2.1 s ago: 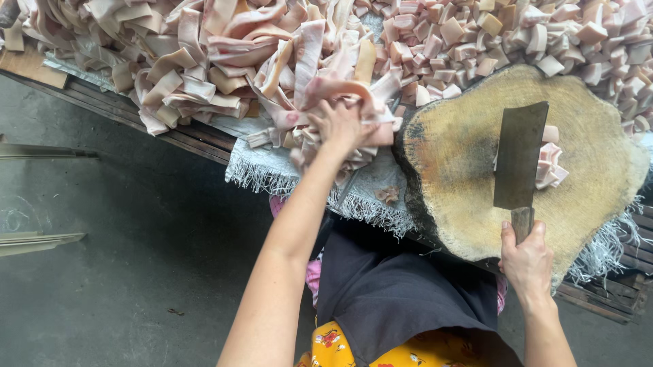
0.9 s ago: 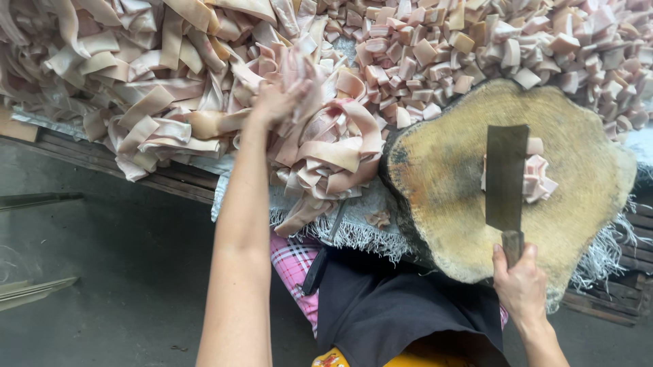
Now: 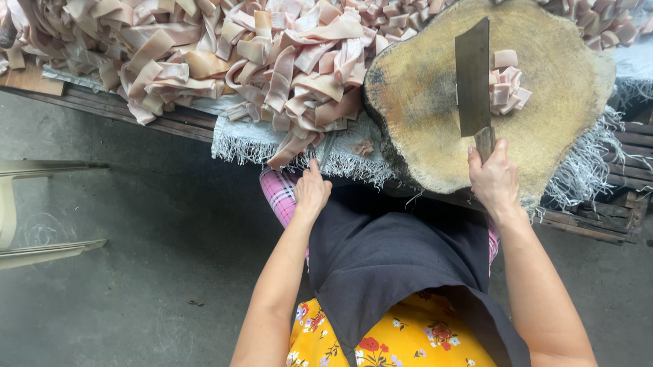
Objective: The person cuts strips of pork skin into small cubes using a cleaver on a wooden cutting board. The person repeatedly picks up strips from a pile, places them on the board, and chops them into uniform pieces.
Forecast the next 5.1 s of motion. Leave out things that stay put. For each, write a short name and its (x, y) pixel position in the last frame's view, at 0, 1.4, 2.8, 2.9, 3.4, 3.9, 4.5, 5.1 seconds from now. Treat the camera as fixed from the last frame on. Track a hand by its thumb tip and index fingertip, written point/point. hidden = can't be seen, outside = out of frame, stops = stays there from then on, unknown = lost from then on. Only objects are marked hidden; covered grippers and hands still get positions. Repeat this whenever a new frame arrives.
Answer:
cleaver: (474, 90) (502, 101) (492, 86) (490, 87) (497, 100) (515, 125) (491, 90) (463, 86)
black-handled honing steel: (323, 156) (229, 72) stops
bunch of wide pork skin strips: hidden outside (295, 41) (308, 58) (328, 77) stops
bunch of tan and white pork skin strips: hidden hidden hidden hidden outside outside outside (291, 31)
left hand: (326, 183)/(315, 163) outside (314, 83)/(302, 47) (343, 97)/(338, 72) outside outside (264, 9)/outside (316, 72)/(322, 40)
right hand: (471, 147)/(492, 143) (486, 160)/(506, 167) (478, 146)/(497, 150) (477, 147)/(496, 152) (481, 160)/(504, 164) (493, 180)/(511, 187) (479, 149)/(502, 147) (466, 147)/(489, 137)

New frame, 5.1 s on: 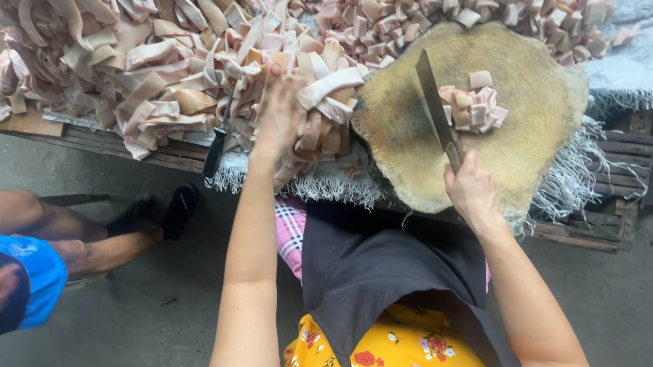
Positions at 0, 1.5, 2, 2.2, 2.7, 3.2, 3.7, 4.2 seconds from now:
cleaver: (438, 112) (431, 109) (449, 109) (458, 111) (448, 122) (401, 147) stops
pork skin strip with ragged fatty end: (330, 86) (327, 92) (387, 142) (398, 153) (401, 152) (400, 150) (399, 153) (403, 155)
bunch of tan and white pork skin strips: (273, 76) (274, 94) stops
left hand: (300, 110)/(302, 82) (321, 118)/(307, 108) (378, 148)/(367, 104) (396, 141)/(391, 117) (395, 119)/(390, 114) (386, 123)/(382, 113) (388, 126)/(385, 106) (384, 122)/(379, 116)
right hand: (447, 167)/(468, 157) (441, 162)/(461, 154) (459, 163)/(477, 153) (465, 167)/(485, 160) (458, 178)/(472, 171) (431, 204)/(443, 184) (430, 196)/(440, 186) (424, 200)/(435, 182)

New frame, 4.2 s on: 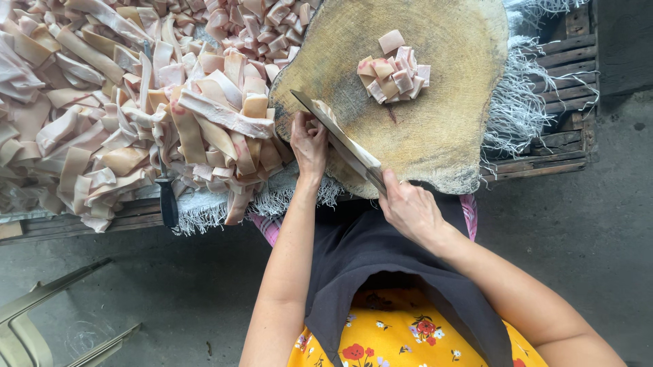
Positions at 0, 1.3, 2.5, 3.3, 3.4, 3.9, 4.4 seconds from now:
cleaver: (342, 143) (332, 119) (332, 103) (391, 92) (403, 82) (377, 123) (354, 88)
pork skin strip with ragged fatty end: (352, 146) (347, 151) (344, 147) (354, 135) (354, 127) (377, 128) (356, 115)
left hand: (321, 120)/(314, 114) (324, 127)/(317, 124) (318, 129)/(310, 125) (340, 116)/(344, 112) (332, 115)/(340, 113) (342, 161)/(343, 159) (333, 136)/(321, 127)
right hand: (382, 191)/(387, 170) (369, 171)/(375, 152) (367, 153)/(378, 140) (413, 155)/(423, 147) (423, 150)/(437, 142) (405, 186)/(416, 167) (381, 147)/(393, 131)

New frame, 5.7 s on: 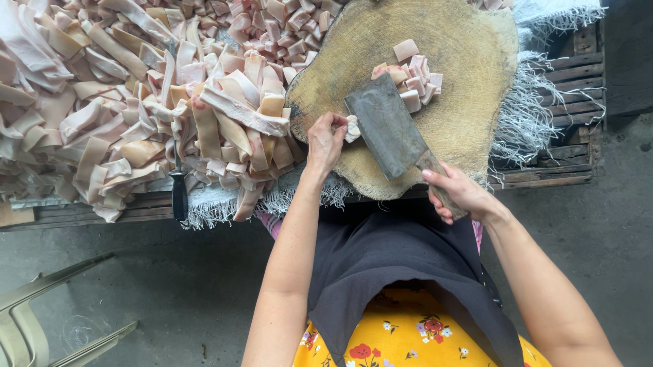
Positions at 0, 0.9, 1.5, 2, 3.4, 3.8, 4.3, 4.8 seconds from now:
cleaver: (394, 136) (375, 168) (343, 142) (334, 151) (385, 140) (384, 140) (367, 146) (352, 157)
pork skin strip with ragged fatty end: (355, 126) (378, 161) (363, 147) (360, 145) (348, 127) (362, 117) (365, 119) (360, 132)
left hand: (345, 125)/(343, 121) (343, 149)/(333, 143) (336, 146)/(333, 145) (340, 148)/(335, 147) (343, 132)/(340, 137) (346, 120)/(334, 126) (337, 132)/(335, 135) (334, 142)/(331, 146)
right hand: (424, 173)/(426, 176) (413, 210)/(426, 196) (387, 183)/(398, 167) (378, 185)/(391, 174) (415, 197)/(425, 180) (412, 195)/(421, 182) (403, 201)/(412, 184) (400, 203)/(412, 191)

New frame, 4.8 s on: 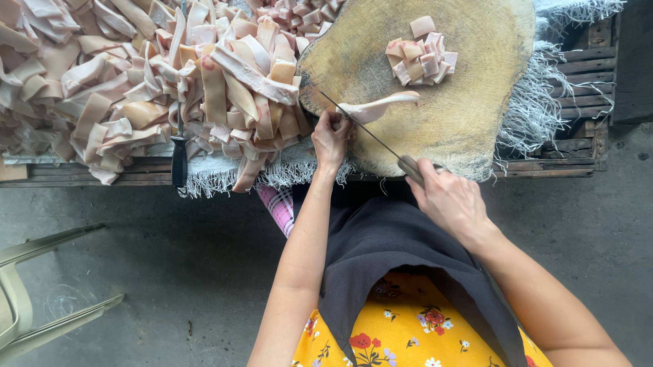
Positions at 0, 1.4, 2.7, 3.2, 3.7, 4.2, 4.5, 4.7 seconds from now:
cleaver: (366, 131) (354, 125) (443, 110) (431, 111) (365, 75) (367, 40) (380, 43) (383, 35)
pork skin strip with ragged fatty end: (375, 107) (362, 124) (367, 111) (362, 97) (346, 108) stops
left hand: (346, 118)/(343, 123) (322, 147)/(321, 137) (338, 106)/(347, 122) (335, 105)/(326, 104) (319, 115)/(312, 112) (328, 111)/(323, 110) stops
right hand: (411, 180)/(424, 169) (390, 169)/(402, 153) (464, 167)/(481, 157) (450, 170)/(464, 159) (391, 133)/(409, 116) (391, 118)/(407, 102) (403, 115)/(418, 100) (395, 115)/(408, 105)

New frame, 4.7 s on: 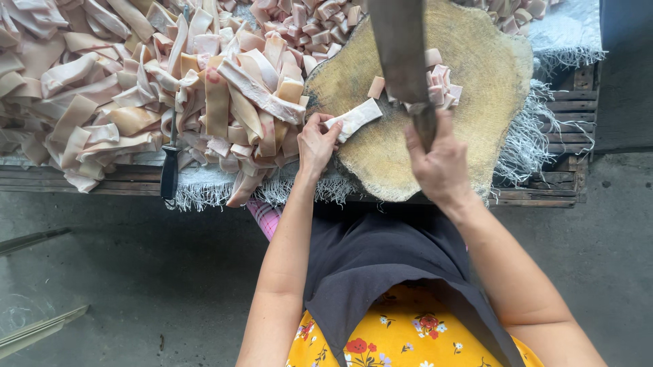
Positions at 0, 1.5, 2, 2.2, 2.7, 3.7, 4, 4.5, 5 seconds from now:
cleaver: (403, 56) (384, 90) (356, 103) (348, 90) (345, 115) (433, 88) (419, 44) (419, 49) (415, 52)
long pale pork skin strip: (260, 95) (260, 95) (260, 95) (260, 95) (260, 95) (351, 118) (348, 116) (355, 112) (355, 115)
left hand: (340, 120)/(333, 119) (352, 117)/(349, 113) (349, 119)/(344, 113) (352, 124)/(347, 120) (294, 124)/(288, 94) (323, 131)/(319, 130) (318, 132)/(311, 129) (330, 123)/(324, 118) (338, 122)/(331, 116)
right hand: (410, 133)/(420, 124) (406, 152)/(420, 142) (383, 163)/(398, 147) (374, 141)/(388, 139) (370, 170)/(380, 162) (442, 146)/(455, 143) (427, 124)/(439, 116) (428, 124)/(441, 114) (429, 130)/(443, 123)

